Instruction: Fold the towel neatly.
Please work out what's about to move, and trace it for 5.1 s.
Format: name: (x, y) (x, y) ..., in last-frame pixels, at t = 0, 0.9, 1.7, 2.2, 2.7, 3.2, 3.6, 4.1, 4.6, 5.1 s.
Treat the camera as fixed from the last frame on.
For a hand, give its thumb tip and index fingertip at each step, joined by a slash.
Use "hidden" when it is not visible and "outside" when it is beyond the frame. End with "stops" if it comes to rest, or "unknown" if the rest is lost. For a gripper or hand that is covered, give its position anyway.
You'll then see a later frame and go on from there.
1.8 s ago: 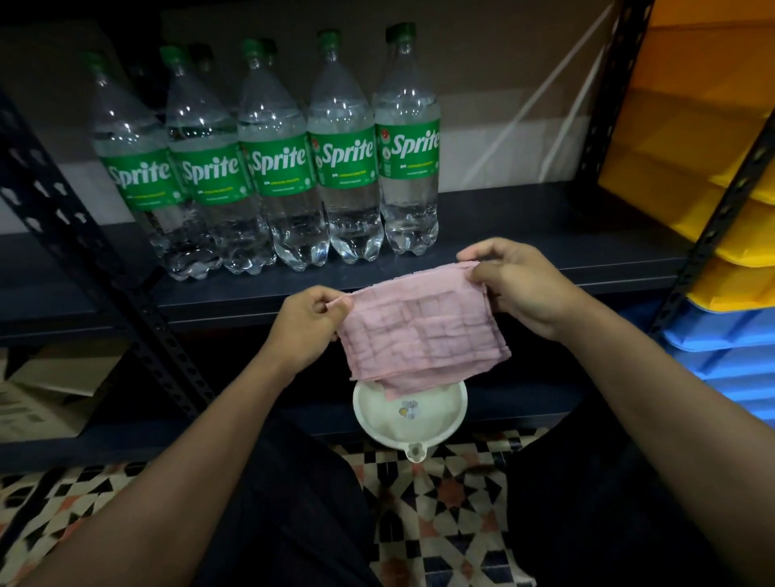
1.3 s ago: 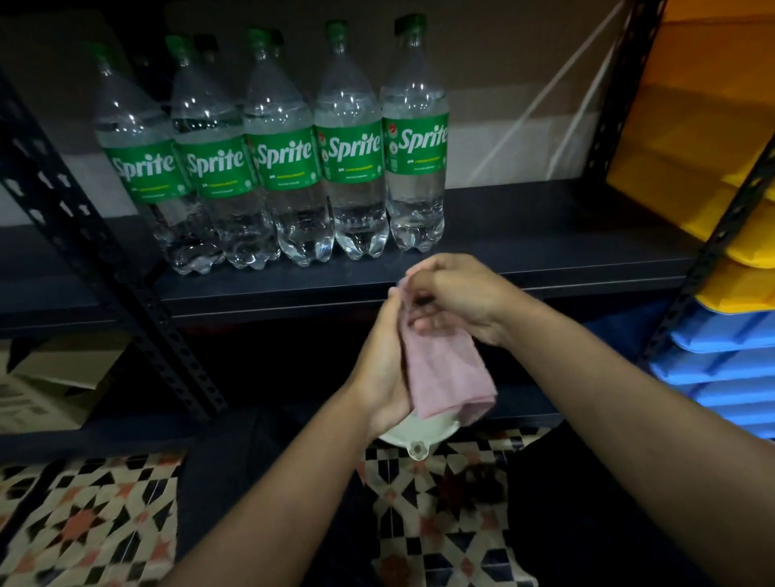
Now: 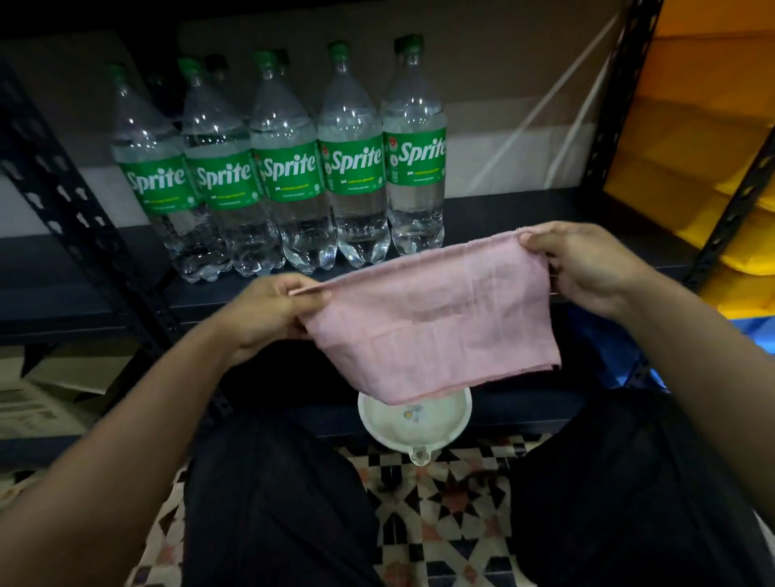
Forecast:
pink towel: (434, 321) (418, 280) (418, 302) (416, 291) (425, 313) (446, 358) (451, 344) (432, 362) (438, 366) (467, 360)
left hand: (330, 299)/(331, 299) (306, 229)/(301, 238) (303, 238)/(309, 249) (296, 238)/(295, 245) (310, 271)/(317, 270) (321, 325)/(349, 320) (399, 333)/(409, 327) (432, 305)/(421, 303) (439, 301)/(427, 302) (404, 323)/(391, 336)
right hand: (520, 242)/(506, 242) (530, 227)/(522, 215) (526, 237)/(515, 233) (528, 230)/(515, 234) (534, 235)/(523, 238) (511, 252)/(520, 247) (463, 268)/(464, 263) (435, 294)/(428, 296) (434, 290)/(428, 301) (467, 281)/(465, 282)

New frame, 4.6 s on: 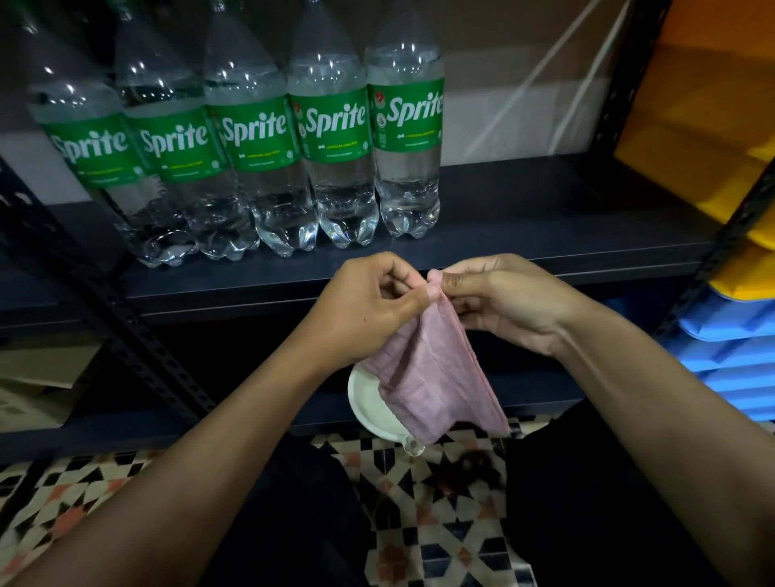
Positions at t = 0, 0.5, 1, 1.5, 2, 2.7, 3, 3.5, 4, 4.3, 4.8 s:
pink towel: (436, 369) (468, 360) (421, 341) (413, 290) (456, 342) (454, 293) (413, 269) (416, 225) (418, 210) (436, 187) (413, 175)
left hand: (436, 293)/(422, 294) (395, 317)/(380, 332) (396, 289)/(380, 293) (356, 269)/(333, 262) (467, 282)/(436, 286) (355, 248)/(359, 255) (318, 178)/(316, 174) outside/(250, 49) (259, 65)/(275, 128) outside/(297, 12) outside
right hand: (431, 281)/(423, 292) (468, 267)/(467, 269) (467, 245)/(466, 253) (471, 223)/(470, 227) (435, 231)/(437, 238) (493, 185)/(495, 187) (495, 146)/(497, 152) outside (540, 7)/(532, 31) outside outside

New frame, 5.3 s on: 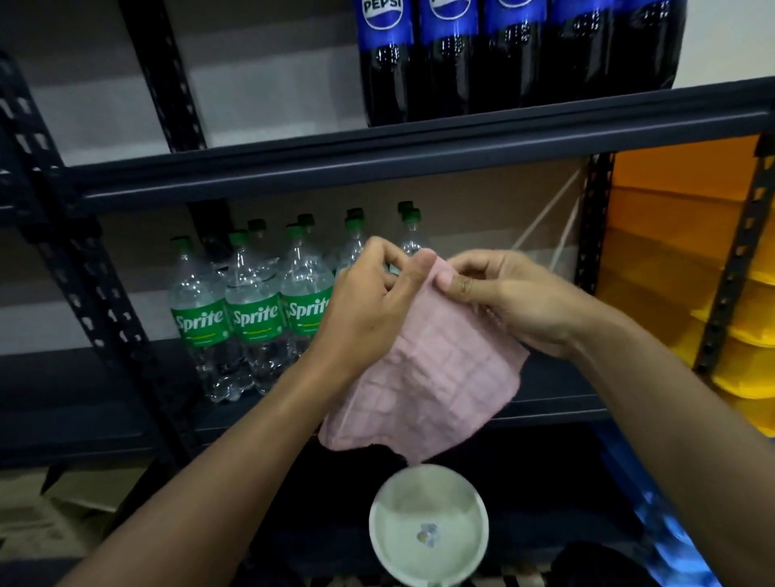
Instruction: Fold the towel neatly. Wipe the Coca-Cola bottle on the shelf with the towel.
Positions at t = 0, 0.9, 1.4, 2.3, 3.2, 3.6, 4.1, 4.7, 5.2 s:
pink towel: (434, 369) (512, 333) (559, 306) (608, 148) hidden hidden hidden outside outside
left hand: (431, 252)/(408, 277) (453, 351)/(453, 323) (538, 274)/(550, 275) (504, 122)/(540, 147) unknown
right hand: (441, 282)/(429, 293) (487, 245)/(479, 251) (587, 237)/(565, 251) (664, 71)/(611, 122) unknown

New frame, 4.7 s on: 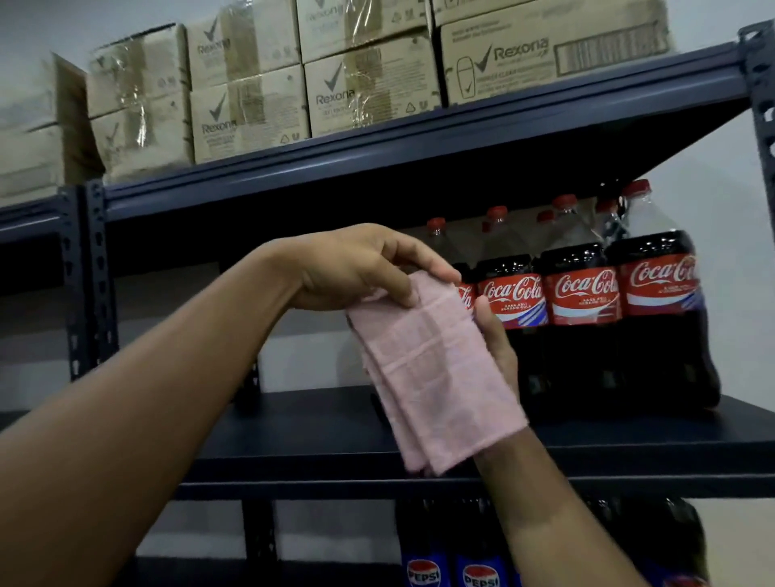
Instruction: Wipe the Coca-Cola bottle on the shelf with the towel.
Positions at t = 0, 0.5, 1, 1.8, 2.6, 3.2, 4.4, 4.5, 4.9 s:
pink towel: (436, 369) (412, 374) (440, 301) (294, 315) (300, 248) (320, 343) (282, 287) (293, 262) (284, 359)
Coca-Cola bottle: (458, 294) (458, 294) (369, 328) (284, 346) (299, 343) (302, 329) (285, 348) (287, 345) (280, 337)
left hand: (404, 304)/(449, 288) (422, 320)/(429, 290) (403, 342)/(372, 314) (259, 317)/(313, 324) (286, 312)/(327, 317) (292, 322)/(328, 324) (279, 315)/(322, 329) (274, 311)/(324, 333) (272, 316)/(316, 329)

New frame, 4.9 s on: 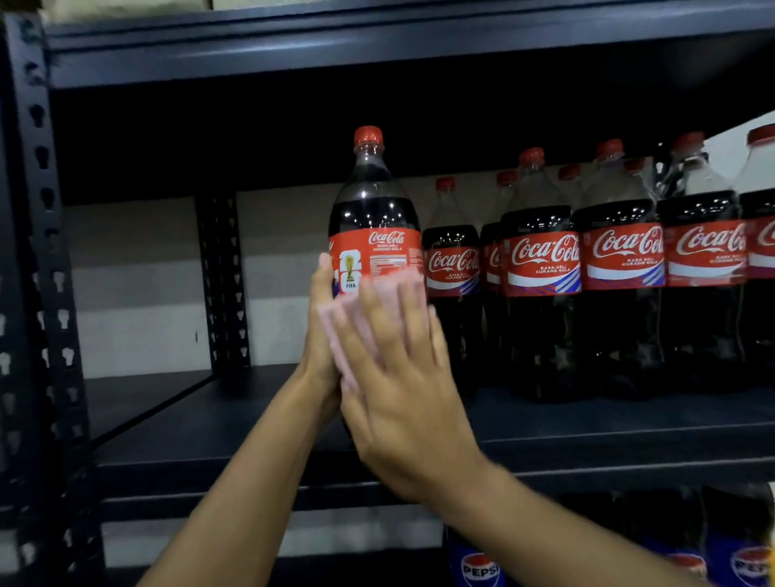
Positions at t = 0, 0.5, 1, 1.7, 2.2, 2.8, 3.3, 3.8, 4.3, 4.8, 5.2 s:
pink towel: (369, 317) (364, 192) (358, 320) (359, 323) (360, 199) (349, 232) (356, 341) (362, 218) (362, 330) (420, 313) (442, 299)
Coca-Cola bottle: (377, 284) (383, 297) (371, 287) (369, 285) (377, 303) (370, 305) (367, 293) (359, 302) (321, 282) (366, 284) (365, 301)
left hand: (332, 259)/(394, 281) (320, 251)/(389, 293) (328, 265)/(389, 286) (325, 268)/(383, 286) (337, 268)/(388, 291) (331, 274)/(388, 280) (315, 277)/(375, 306) (357, 278)/(380, 288) (296, 261)/(374, 273) (346, 259)/(411, 266) (353, 259)/(398, 277)
right hand: (351, 373)/(345, 301) (349, 197)/(351, 140) (346, 358)/(340, 299) (340, 369)/(329, 309) (357, 192)/(353, 141) (341, 246)/(332, 190) (344, 395)/(329, 332) (359, 188)/(365, 146) (358, 342)/(359, 282) (411, 315)/(431, 263) (470, 265)/(451, 280)

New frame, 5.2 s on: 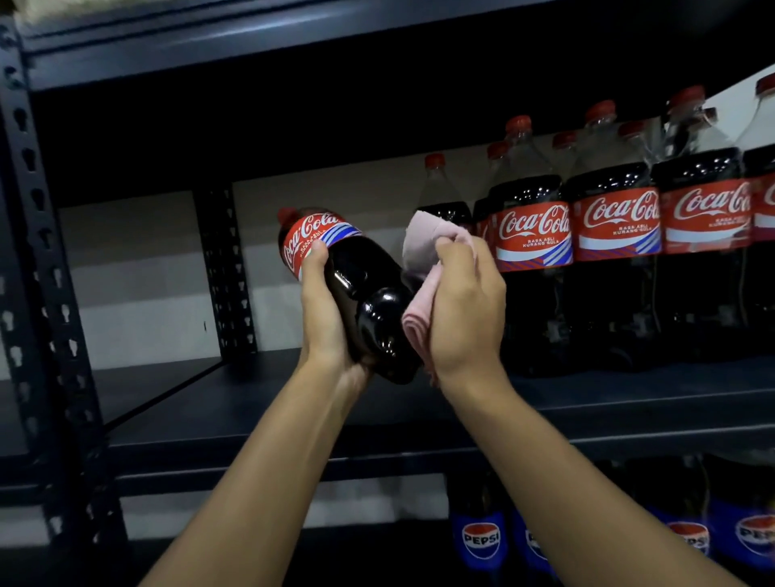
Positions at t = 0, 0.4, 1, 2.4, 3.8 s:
pink towel: (424, 278) (441, 425) (475, 408) stops
Coca-Cola bottle: (351, 284) (323, 294) (293, 284) (231, 293) (225, 292)
Coca-Cola bottle: (441, 212) (441, 212) (441, 212) (441, 212) (418, 265)
left hand: (332, 242)/(382, 259) (321, 263)/(340, 277) (310, 272)/(302, 286) (238, 330)/(229, 335) (428, 278)/(418, 298)
right hand: (444, 242)/(425, 258) (425, 381)/(438, 383) (346, 347)/(379, 336) (246, 323)/(269, 327) (449, 296)/(470, 283)

